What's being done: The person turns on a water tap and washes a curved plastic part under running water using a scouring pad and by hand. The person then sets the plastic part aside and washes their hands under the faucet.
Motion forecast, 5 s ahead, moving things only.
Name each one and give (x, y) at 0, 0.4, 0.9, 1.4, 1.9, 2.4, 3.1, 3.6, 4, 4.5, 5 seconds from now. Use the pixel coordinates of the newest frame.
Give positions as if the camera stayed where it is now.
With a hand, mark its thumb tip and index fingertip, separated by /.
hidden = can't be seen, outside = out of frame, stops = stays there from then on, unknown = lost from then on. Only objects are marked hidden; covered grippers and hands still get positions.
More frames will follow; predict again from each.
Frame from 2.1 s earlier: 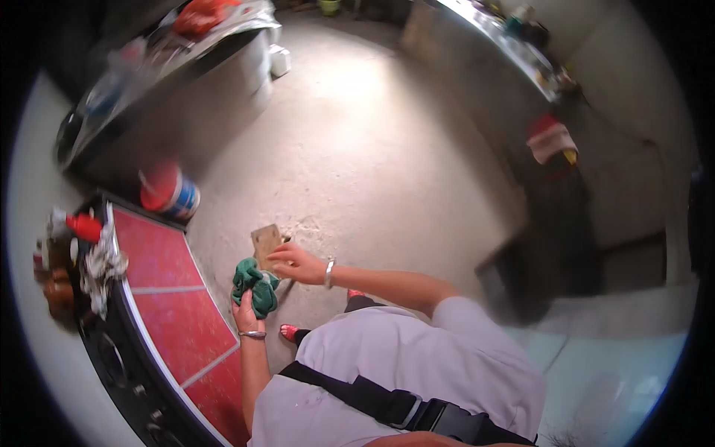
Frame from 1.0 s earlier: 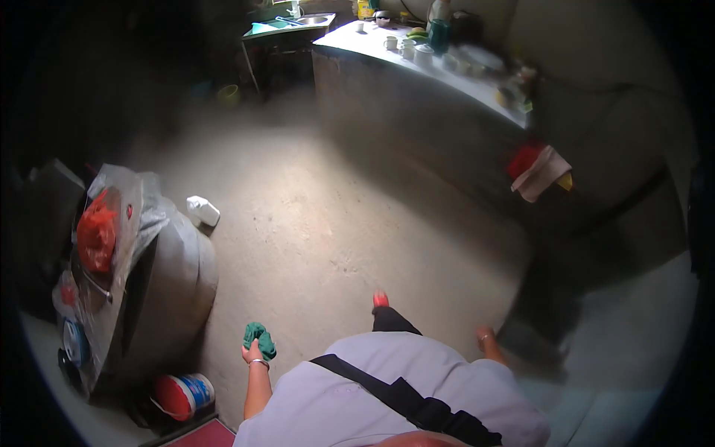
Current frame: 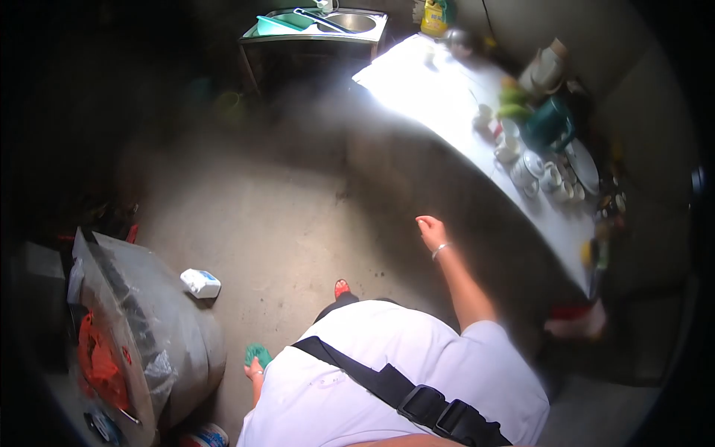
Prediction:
green cloth: (258, 356) (236, 216) (232, 200) (225, 113) (241, 75) (244, 71) (252, 36) (293, 14) (309, 11) outside outside
steel wool scouring pad: hidden hidden hidden hidden (357, 30) (352, 37) (347, 21) (354, 11) (357, 8) (342, 4) (361, 6)
left hand: (251, 355)/(246, 356) (230, 217)/(225, 219) (228, 209)/(222, 215) (222, 113)/(218, 117) (239, 74)/(233, 79) (242, 69)/(237, 75) (251, 29)/(248, 31) (293, 7)/(293, 8) (306, 7)/(306, 7) (340, 8)/(342, 7) (311, 2)/(312, 2)
right hand: (420, 221)/(417, 220) (417, 111)/(413, 111) (370, 41)/(369, 42) (344, 22)/(345, 23) (355, 30)/(362, 31) (352, 37)/(356, 40) (352, 22)/(352, 25) (360, 14)/(357, 15) (363, 13)/(360, 13) (351, 7)/(347, 7) (371, 12)/(367, 12)

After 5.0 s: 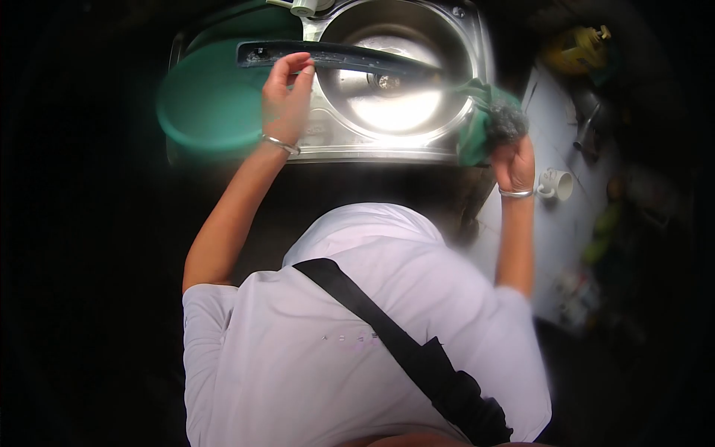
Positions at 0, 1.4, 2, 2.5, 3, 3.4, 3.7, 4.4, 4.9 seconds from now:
green cloth: (485, 125) (524, 205) (518, 204) stops
steel wool scouring pad: (507, 124) (530, 207) (519, 209) stops
long curved dark plastic part: (341, 56) (347, 59) (362, 63) (355, 65) (318, 71) (353, 63) stops
white tap lever: (279, 3) (279, 3) (279, 3) (279, 3) outside hidden hidden hidden hidden
left hand: (309, 68)/(307, 55) (223, 73)/(228, 78) (233, 73)/(239, 79) (223, 81)/(228, 88) (225, 69)/(236, 77) (243, 62)/(257, 68) (247, 59)/(260, 62) (252, 59)/(259, 70) (251, 65)/(260, 69)
right hand: (519, 125)/(504, 109) (538, 213)/(535, 206) (527, 217)/(529, 215) (547, 195)/(550, 190) (301, 3)/outside (269, 13)/outside (268, 19)/outside (270, 28)/(286, 2) (265, 29)/(286, 13)

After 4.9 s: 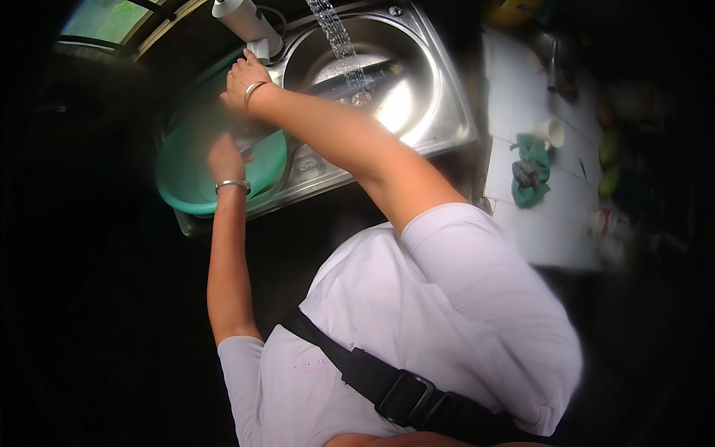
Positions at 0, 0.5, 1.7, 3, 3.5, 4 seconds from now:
steel wool scouring pad: (525, 172) (525, 172) (525, 165) (284, 111) (286, 109) (277, 111)
long curved dark plastic part: (318, 93) (323, 96) (324, 97) (302, 105) (304, 102) (307, 102)
left hand: (226, 135)/(236, 134) (235, 134)/(242, 136) (228, 130)/(237, 135) (237, 120)/(234, 128) stops
right hand: (225, 98)/(237, 75) (470, 128)/(474, 112) (515, 161)/(529, 155) (287, 114)/(285, 101) (291, 110)/(288, 101) (281, 114)/(282, 101)

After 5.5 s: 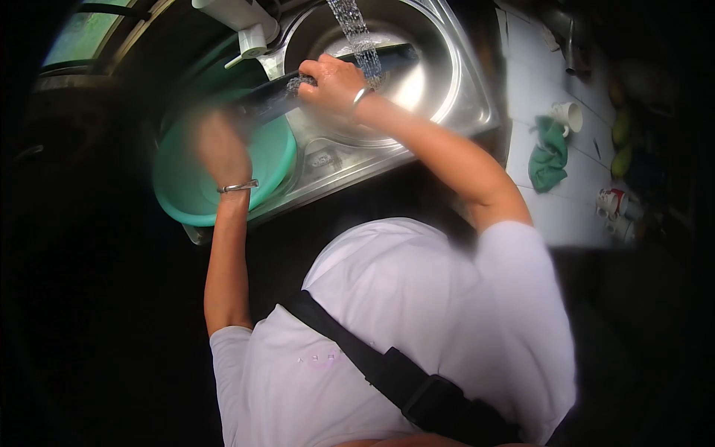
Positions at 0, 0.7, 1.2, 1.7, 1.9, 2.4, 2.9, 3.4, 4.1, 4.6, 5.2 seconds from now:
steel wool scouring pad: (299, 84) (357, 68) (382, 70) (390, 67) (403, 57) (464, 43) (487, 16) (408, 6) (201, 56) (209, 67) (317, 72)
long curved dark plastic part: (313, 82) (306, 82) (302, 84) (321, 67) (337, 54) (396, 32) outside outside (264, 63) (280, 72) (301, 81)
left hand: (221, 112)/(229, 118) (219, 109)/(227, 117) (210, 121)/(215, 127) (202, 143)/(216, 139) (220, 135)/(236, 131) (275, 100)/(291, 98) (331, 93)/(319, 84) (359, 44)/outside (143, 73)/(204, 39) (143, 82)/(207, 38) (204, 103)/(237, 80)
right hand: (302, 87)/(304, 74) (353, 68)/(357, 61) (376, 73)/(380, 69) (396, 45)/(384, 51) (399, 33)/(393, 37) (457, 11)/(454, 17) outside/(481, 9) (375, 23)/(384, 16) (184, 73)/(200, 34) (197, 79)/(203, 53) (304, 71)/(306, 58)

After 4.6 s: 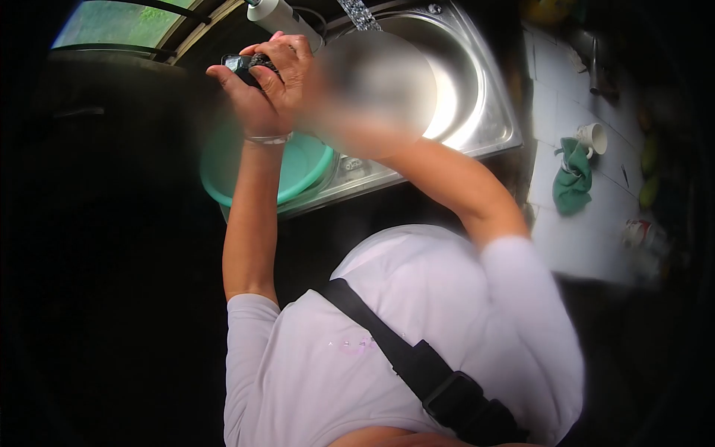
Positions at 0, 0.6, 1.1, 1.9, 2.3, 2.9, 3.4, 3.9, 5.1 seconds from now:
steel wool scouring pad: (263, 67) (351, 82) hidden hidden (346, 71) (367, 74) (380, 76) (407, 68) (401, 69)
long curved dark plastic part: (318, 78) (337, 88) (357, 91) (349, 82) (341, 88) (347, 79) (346, 91) (346, 98) (354, 93)
left hand: (210, 71)/(263, 45) (257, 97)/(285, 83) (266, 109)/(289, 96) (264, 102)/(286, 89) (259, 98)/(286, 83) (255, 96)/(276, 80) (273, 109)/(278, 105) (269, 123)/(276, 118) (264, 114)/(271, 105)
right hand: (253, 75)/(259, 56) (339, 81)/(342, 70) (344, 83)/(350, 81) (314, 90)/(321, 86) (345, 67)/(344, 66) (283, 106)/(289, 104) (372, 72)/(377, 71) (402, 61)/(405, 60) (398, 62)/(399, 65)

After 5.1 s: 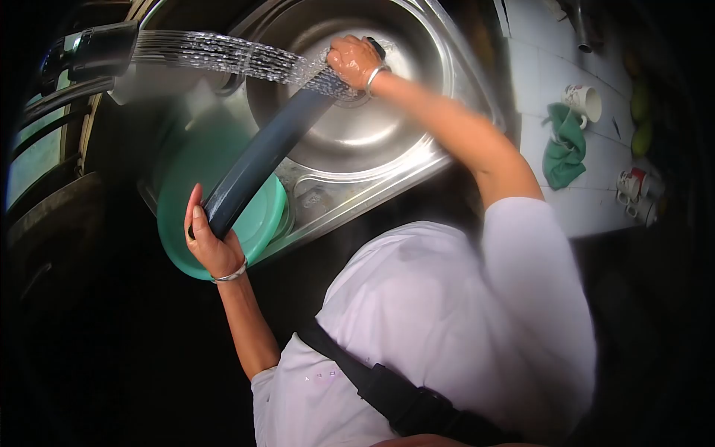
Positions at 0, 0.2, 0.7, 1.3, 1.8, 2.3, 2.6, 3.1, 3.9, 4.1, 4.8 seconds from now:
steel wool scouring pad: (338, 60) (360, 44) (364, 43) (246, 125) (191, 165) (236, 103) (274, 63) (348, 8) (264, 153) (267, 144) hidden
long curved dark plastic part: (286, 127) (284, 128) (288, 129) (275, 132) (267, 129) (268, 94) (283, 56) (302, 38) (272, 184) (278, 184) (281, 204)
left hand: (192, 207)/(196, 185) (188, 209)/(190, 184) (193, 212)/(194, 189) (193, 193)/(192, 169) (182, 180)/(180, 153) (119, 203)/(139, 147) (314, 124)/(268, 90) (345, 126)/(267, 58) (281, 209)/(255, 176) (286, 208)/(260, 180) (289, 236)/(260, 207)
right hand: (332, 54)/(334, 54) (353, 36)/(354, 35) (359, 38)/(360, 38) (241, 136)/(249, 129) (193, 180)/(199, 165) (281, 64)/(289, 63) (314, 38)/(320, 52) outside/(327, 5) (256, 163)/(261, 145) (259, 154)/(265, 140) (279, 143)/(284, 132)

